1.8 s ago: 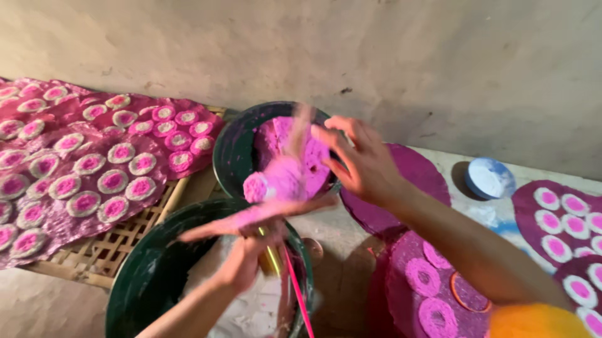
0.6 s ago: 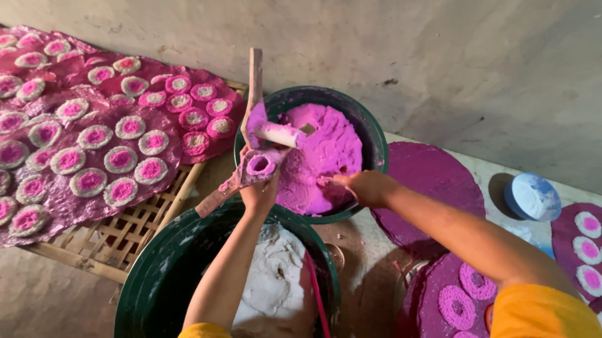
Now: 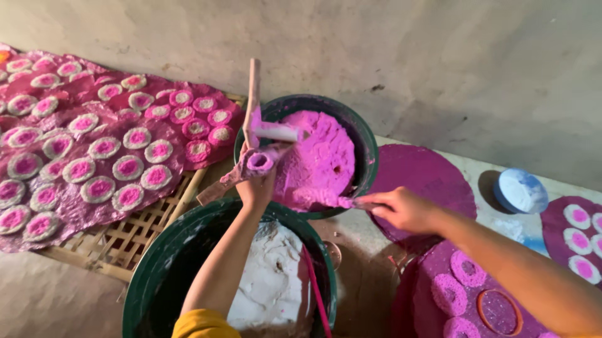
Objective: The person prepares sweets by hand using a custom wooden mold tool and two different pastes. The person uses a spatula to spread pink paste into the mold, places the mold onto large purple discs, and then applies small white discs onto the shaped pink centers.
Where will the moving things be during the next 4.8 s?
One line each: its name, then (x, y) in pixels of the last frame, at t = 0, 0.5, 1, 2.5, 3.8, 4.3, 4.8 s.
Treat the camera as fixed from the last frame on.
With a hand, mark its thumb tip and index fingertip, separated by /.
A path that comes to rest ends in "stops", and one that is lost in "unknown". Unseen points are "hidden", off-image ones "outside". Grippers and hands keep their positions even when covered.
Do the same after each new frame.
wooden press with pink paste: (257, 160) (333, 190) (336, 198) (324, 177) (420, 224) (435, 317) (545, 319)
wooden spatula with pink paste: (343, 202) (402, 183) (429, 207) (397, 191) (330, 156) stops
left hand: (276, 162)/(259, 145) (344, 209)/(336, 176) (347, 213)/(345, 191) (336, 185)/(319, 145) (390, 264)/(406, 244) (426, 336)/(429, 321) (530, 308)/(542, 301)
right hand: (375, 212)/(361, 201) (384, 203)/(372, 198) (399, 221)/(390, 210) (442, 228)/(435, 205) (509, 194)/(439, 154) outside outside

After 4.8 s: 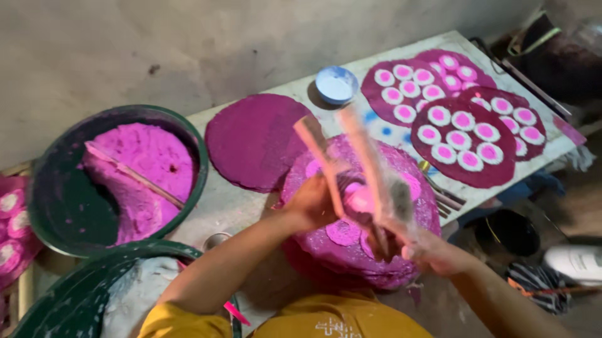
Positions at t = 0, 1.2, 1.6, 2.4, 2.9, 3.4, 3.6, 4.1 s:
wooden press with pink paste: (362, 192) (408, 161) (368, 164) (355, 161) (391, 166) (478, 165) (497, 173) (502, 181)
orange plastic ring: (352, 198) (352, 198) (352, 198) (352, 198) (352, 198) (362, 192) (375, 178) (384, 174)
left hand: (345, 195)/(354, 180) (336, 148)/(344, 122) (289, 147)/(298, 140) (290, 132)/(295, 132) (320, 134)/(341, 129) (368, 213)/(351, 165) (377, 200)/(366, 151) (393, 173)/(376, 139)
right hand: (403, 250)/(376, 221) (458, 167)/(434, 198) (401, 163)/(393, 189) (384, 167)/(393, 188) (424, 169)/(431, 198) (526, 192)/(454, 193) (546, 206)/(470, 203) (552, 214)/(482, 205)

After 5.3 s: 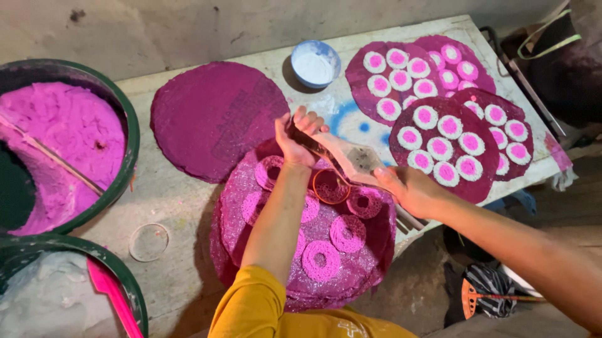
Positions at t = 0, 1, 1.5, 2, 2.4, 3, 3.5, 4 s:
wooden press with pink paste: (353, 161) (444, 201) (459, 227) (439, 221) (392, 202) (392, 209) (289, 216) (264, 201)
orange plastic ring: (331, 186) (337, 184) (319, 151) (294, 154) (294, 154) (267, 204) (263, 210) (258, 219)
left hand: (287, 113)/(297, 122) (336, 205)/(335, 157) (317, 168)/(308, 121) (251, 162)/(256, 153) (242, 232)/(216, 211) (271, 232)/(245, 183) (206, 156)/(232, 161) (186, 167)/(198, 176)
right hand: (379, 170)/(388, 193) (470, 243)/(419, 232) (484, 266)/(435, 254) (464, 259)/(416, 259) (417, 243)/(370, 236) (418, 251)/(373, 240) (332, 211)/(319, 238) (293, 197)/(312, 220)

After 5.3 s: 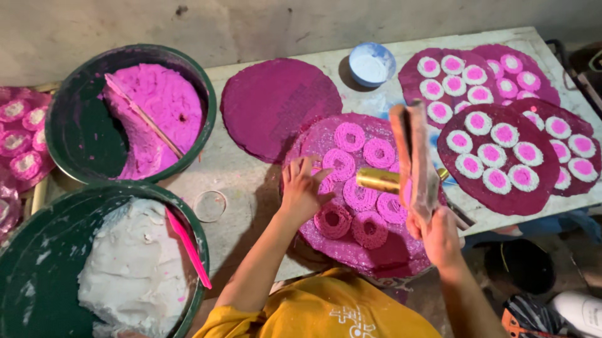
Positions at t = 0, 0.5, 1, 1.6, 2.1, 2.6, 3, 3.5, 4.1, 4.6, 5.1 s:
wooden press with pink paste: (412, 178) (441, 204) (444, 202) (439, 198) (420, 175) (278, 103) (266, 105) stops
wooden press with white paste: (453, 207) (453, 207) (453, 207) (453, 207) (453, 207) (453, 207) (453, 207) (453, 207) (453, 207) (452, 192) (452, 188)
orange plastic ring: (315, 183) (313, 185) (313, 189) (314, 188) (287, 173) (241, 237) (240, 243) (240, 243) (249, 239) (255, 236) (277, 209)
pink paste ring: (322, 186) (322, 186) (322, 186) (322, 186) (322, 186) (322, 186) (322, 186) (289, 159) hidden hidden hidden
left hand: (334, 197)/(331, 170) (331, 186)/(328, 183) (314, 185)/(321, 181) (312, 200)/(322, 171) (298, 194)/(264, 150) (260, 248)/(226, 222) (243, 253)/(222, 236) (243, 246)/(229, 227) (245, 253)/(231, 238) (247, 247)/(238, 235) (266, 216)/(262, 210)
right hand: (445, 208)/(416, 222) (465, 241)/(432, 247) (468, 240)/(435, 245) (464, 236)/(430, 242) (443, 204)/(416, 219) (286, 122)/(301, 118) (293, 181)/(292, 165) (287, 159)/(283, 154) (181, 149)/(158, 133) (429, 161)/(435, 150) (455, 207)/(462, 200)

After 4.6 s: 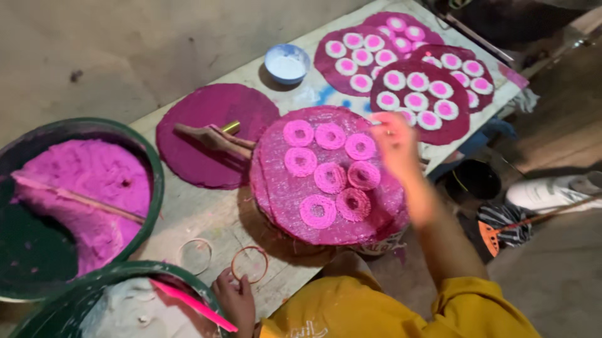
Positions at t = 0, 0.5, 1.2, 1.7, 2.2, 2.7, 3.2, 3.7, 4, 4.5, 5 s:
wooden press with white paste: (407, 152) (399, 144) (405, 130) outside outside outside outside outside outside outside outside
orange plastic ring: (249, 265) (259, 230) (278, 200) (254, 193) stops
left hand: (246, 279)/(232, 271) (251, 241)/(245, 237) (296, 207)/(273, 184) outside/(298, 331) outside outside outside outside outside outside outside
right hand: (372, 130)/(373, 119) (411, 159)/(414, 151) (423, 160)/(424, 166) outside/(317, 328) outside/(185, 325) outside outside outside outside outside outside

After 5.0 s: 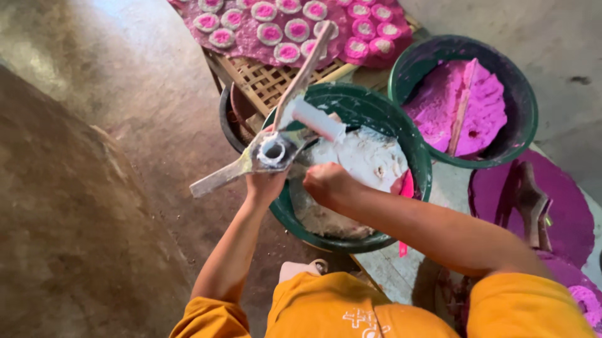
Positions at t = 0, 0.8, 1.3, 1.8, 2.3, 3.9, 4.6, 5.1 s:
wooden press with white paste: (275, 147) (352, 183) (362, 191) (368, 197) (356, 172) outside outside outside
wooden spatula with white paste: (299, 169) (390, 187) (394, 205) (392, 207) (380, 152) (301, 233) stops
orange plastic ring: (518, 296) (518, 296) (518, 296) (518, 296) (518, 296) (518, 296) (524, 318) (522, 320)
left hand: (294, 151)/(279, 129) (366, 194)/(363, 161) (374, 206)/(383, 167) (379, 210)/(389, 169) (370, 166)/(365, 144) outside (551, 312)/(549, 287) (525, 304)/(530, 291)
right hand: (318, 187)/(321, 191) (430, 209)/(414, 198) (444, 241)/(437, 227) (446, 247)/(443, 235) (442, 224)/(432, 195) outside outside outside

